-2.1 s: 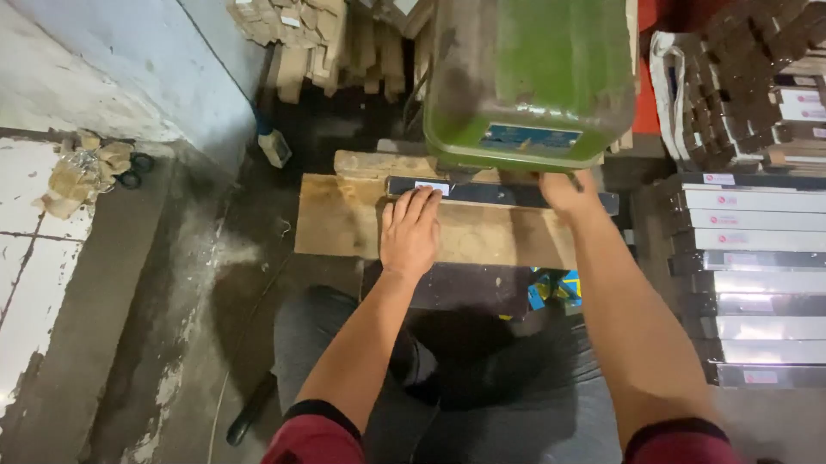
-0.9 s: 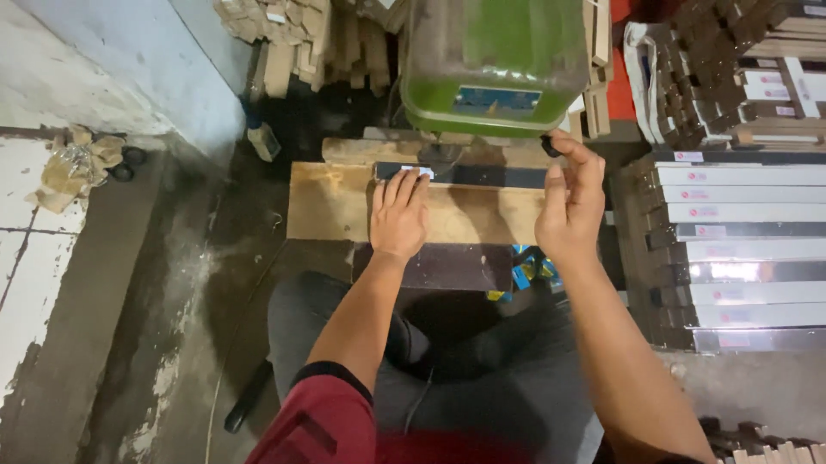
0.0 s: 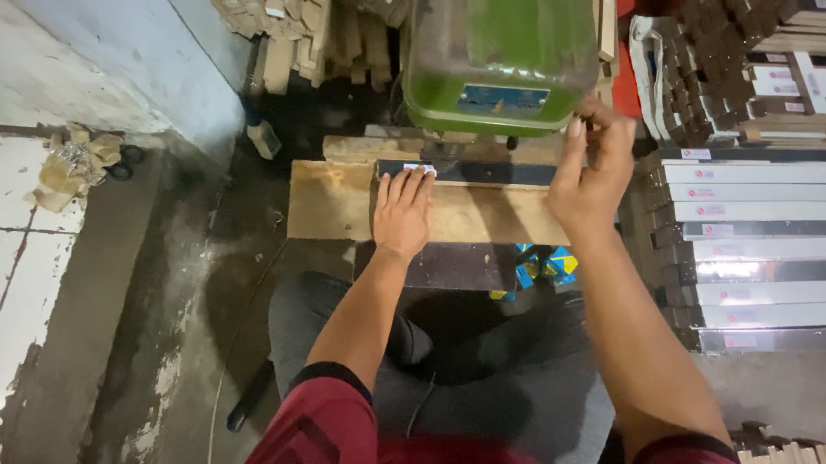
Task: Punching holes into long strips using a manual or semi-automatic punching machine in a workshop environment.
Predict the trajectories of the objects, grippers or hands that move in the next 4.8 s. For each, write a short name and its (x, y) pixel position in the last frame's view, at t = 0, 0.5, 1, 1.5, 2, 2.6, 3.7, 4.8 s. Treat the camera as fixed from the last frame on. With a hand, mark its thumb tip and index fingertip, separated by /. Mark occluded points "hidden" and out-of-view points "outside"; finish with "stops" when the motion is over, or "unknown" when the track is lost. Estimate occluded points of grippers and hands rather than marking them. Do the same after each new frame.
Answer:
black-faced wooden strip pack with label: (488, 173) (488, 174) (490, 172) (494, 175) (537, 177) stops
machine feed lever with black knobs: (577, 122) (539, 161) (534, 166) (534, 166) (534, 166) (534, 166) (560, 138) (556, 138)
left hand: (427, 197)/(432, 172) (429, 198)/(430, 172) (424, 194)/(430, 171) (388, 171)/(389, 175) (421, 174)/(429, 173) (423, 173)/(425, 173) stops
right hand: (581, 123)/(580, 105) (594, 26)/(587, 29) (576, 164)/(571, 158) (609, 182)/(606, 184) (643, 193)/(639, 187) (629, 188)/(641, 182) (499, 63)/(498, 62) (567, 151)/(561, 138)

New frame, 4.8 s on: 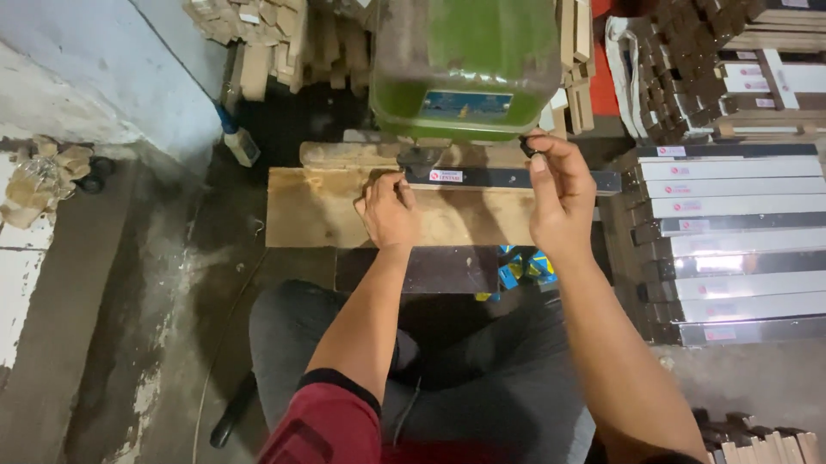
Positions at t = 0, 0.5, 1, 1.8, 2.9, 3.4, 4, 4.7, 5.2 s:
black-faced wooden strip pack with label: (511, 179) (510, 181) (510, 179) (511, 180) (366, 178) stops
machine feed lever with black knobs: (529, 144) (534, 138) (499, 172) (514, 170) (514, 170) (514, 170) (501, 154) (521, 163) (536, 138)
left hand: (401, 182)/(399, 181) (405, 177)/(399, 183) (404, 180)/(402, 188) (407, 178)/(399, 184) (245, 184)/(244, 183) (291, 176)/(280, 170) (409, 201)/(406, 176) stops
right hand: (539, 158)/(532, 145) (543, 144)/(537, 133) (553, 64)/(558, 57) (606, 184)/(607, 177) (483, 187)/(484, 184) (497, 184)/(495, 186) (494, 151)/(485, 159) (524, 32)/(523, 22) (541, 159)/(544, 132)

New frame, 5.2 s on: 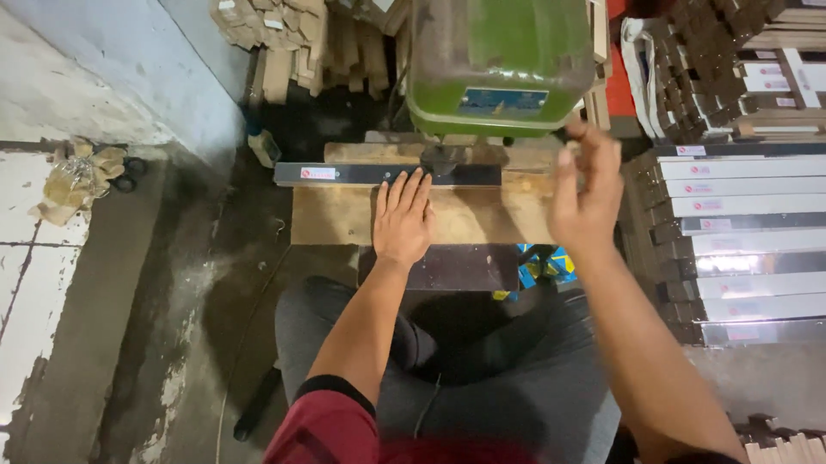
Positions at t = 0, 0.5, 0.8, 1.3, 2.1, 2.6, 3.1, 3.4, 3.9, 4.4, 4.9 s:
black-faced wooden strip pack with label: (388, 174) (388, 174) (388, 173) (389, 174) (388, 175) (374, 179) (342, 174) stops
machine feed lever with black knobs: (563, 134) (555, 142) (557, 140) (517, 165) (532, 168) (531, 170) (531, 170) (531, 170) (527, 170) (534, 153) (552, 150)
left hand: (428, 204)/(429, 176) (429, 206)/(429, 176) (428, 207)/(430, 175) (430, 203)/(429, 175) (419, 195)/(421, 172) (276, 182)/(255, 174) (247, 186)/(217, 176) (269, 173)/(231, 148) (427, 185)/(425, 166) stops
right hand: (567, 155)/(571, 129) (558, 172)/(560, 143) (562, 162)/(563, 137) (589, 74)/(586, 63) (535, 175)/(521, 175) (485, 188)/(484, 186) (455, 184)/(455, 182) (474, 185)/(471, 183) (535, 167)/(526, 169) (515, 137)/(512, 116) (541, 31)/(542, 9)

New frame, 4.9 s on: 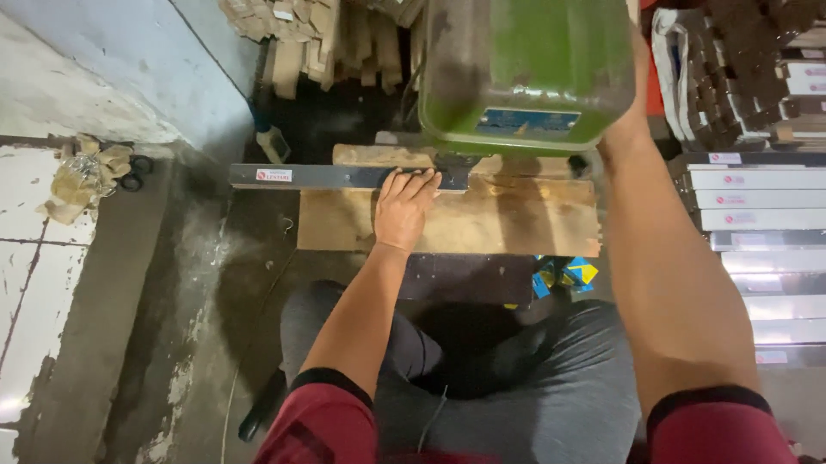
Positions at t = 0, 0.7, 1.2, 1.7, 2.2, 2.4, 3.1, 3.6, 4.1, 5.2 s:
black-faced wooden strip pack with label: (348, 178) (349, 181) (348, 180) (352, 179) (352, 178) (351, 178) (362, 185) (508, 196) (528, 186) (532, 186)
machine feed lever with black knobs: (577, 162) (581, 163) (581, 158) (544, 183) (572, 154) (558, 180) (555, 179) (555, 179) (555, 179) (555, 162)
left hand: (437, 191)/(438, 177) (441, 191)/(439, 176) (441, 190)/(439, 177) (421, 197)/(439, 177) (431, 187)/(437, 178) (440, 192)/(438, 176) (266, 183)/(239, 180) (410, 206)/(401, 183) (431, 192)/(431, 169) (429, 194)/(432, 172)
right hand: (572, 36)/(574, 10) (598, 202)/(592, 166) (593, 182)/(592, 159) (622, 82)/(626, 71) (551, 128)/(541, 130) (545, 194)/(528, 199) (479, 197)/(483, 196) (624, 193)/(624, 202) (637, 193)/(658, 190) (537, 164)/(545, 176)

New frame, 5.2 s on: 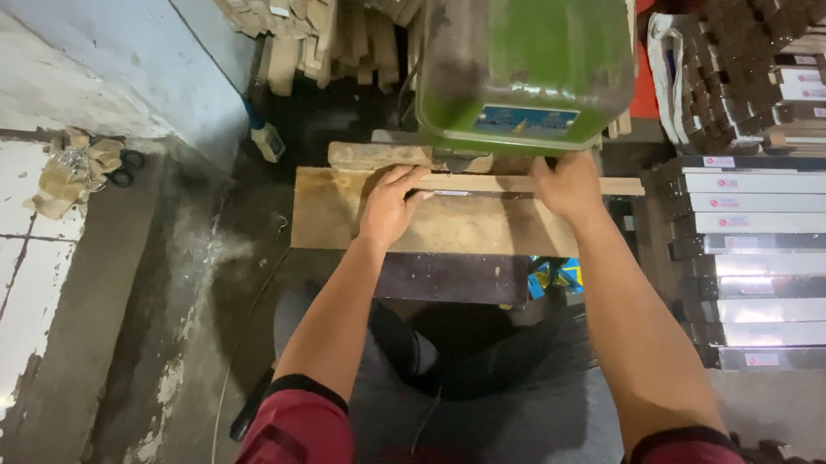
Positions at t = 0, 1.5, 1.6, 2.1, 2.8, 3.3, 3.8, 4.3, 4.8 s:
black-faced wooden strip pack with label: (528, 186) (528, 182) (529, 180) (525, 181) (524, 180) (511, 186) (379, 189) (367, 182) (372, 183)
machine feed lever with black knobs: (551, 161) (551, 182) (552, 180) (541, 163) (548, 184) stops
left hand: (424, 192)/(428, 170) (421, 187)/(423, 171) (421, 188)/(422, 171) (421, 187)/(423, 169) (418, 186)/(422, 168) (415, 191)/(410, 168) (283, 192)/(271, 170) (432, 202)/(429, 171) (442, 194)/(436, 171)
right hand: (534, 163)/(541, 176) (539, 203)/(534, 198) (543, 200)/(538, 197) (535, 168)/(535, 176) (563, 183)/(549, 183) (616, 209)/(609, 181) (481, 207)/(485, 181) (467, 200)/(482, 174) (477, 198)/(495, 173)

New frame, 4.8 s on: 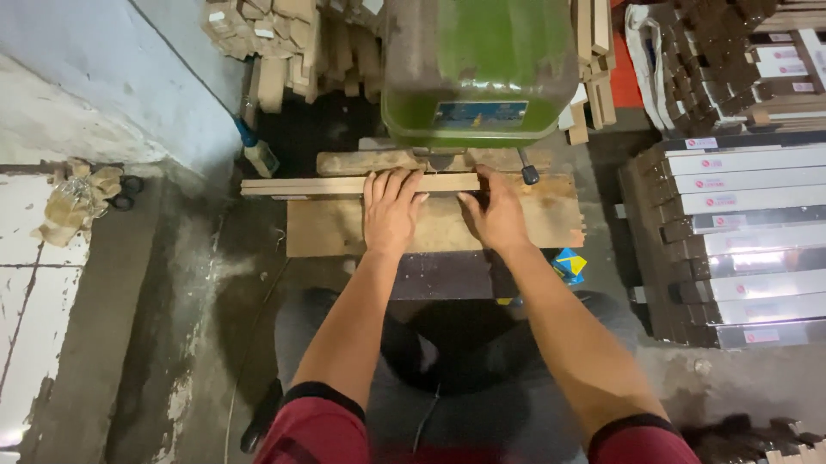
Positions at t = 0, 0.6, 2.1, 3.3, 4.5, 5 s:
black-faced wooden strip pack with label: (359, 187) (360, 185) (358, 176) (354, 186) outside outside
machine feed lever with black knobs: (529, 174) (527, 164) (532, 150) (529, 182) stops
left hand: (427, 192)/(420, 170) (427, 191)/(422, 169) (424, 183)/(422, 163) (371, 190)/(372, 174) outside outside
right hand: (462, 194)/(478, 169) (516, 168)/(520, 168) (516, 150)/(522, 151) (499, 269)/(488, 262) outside outside

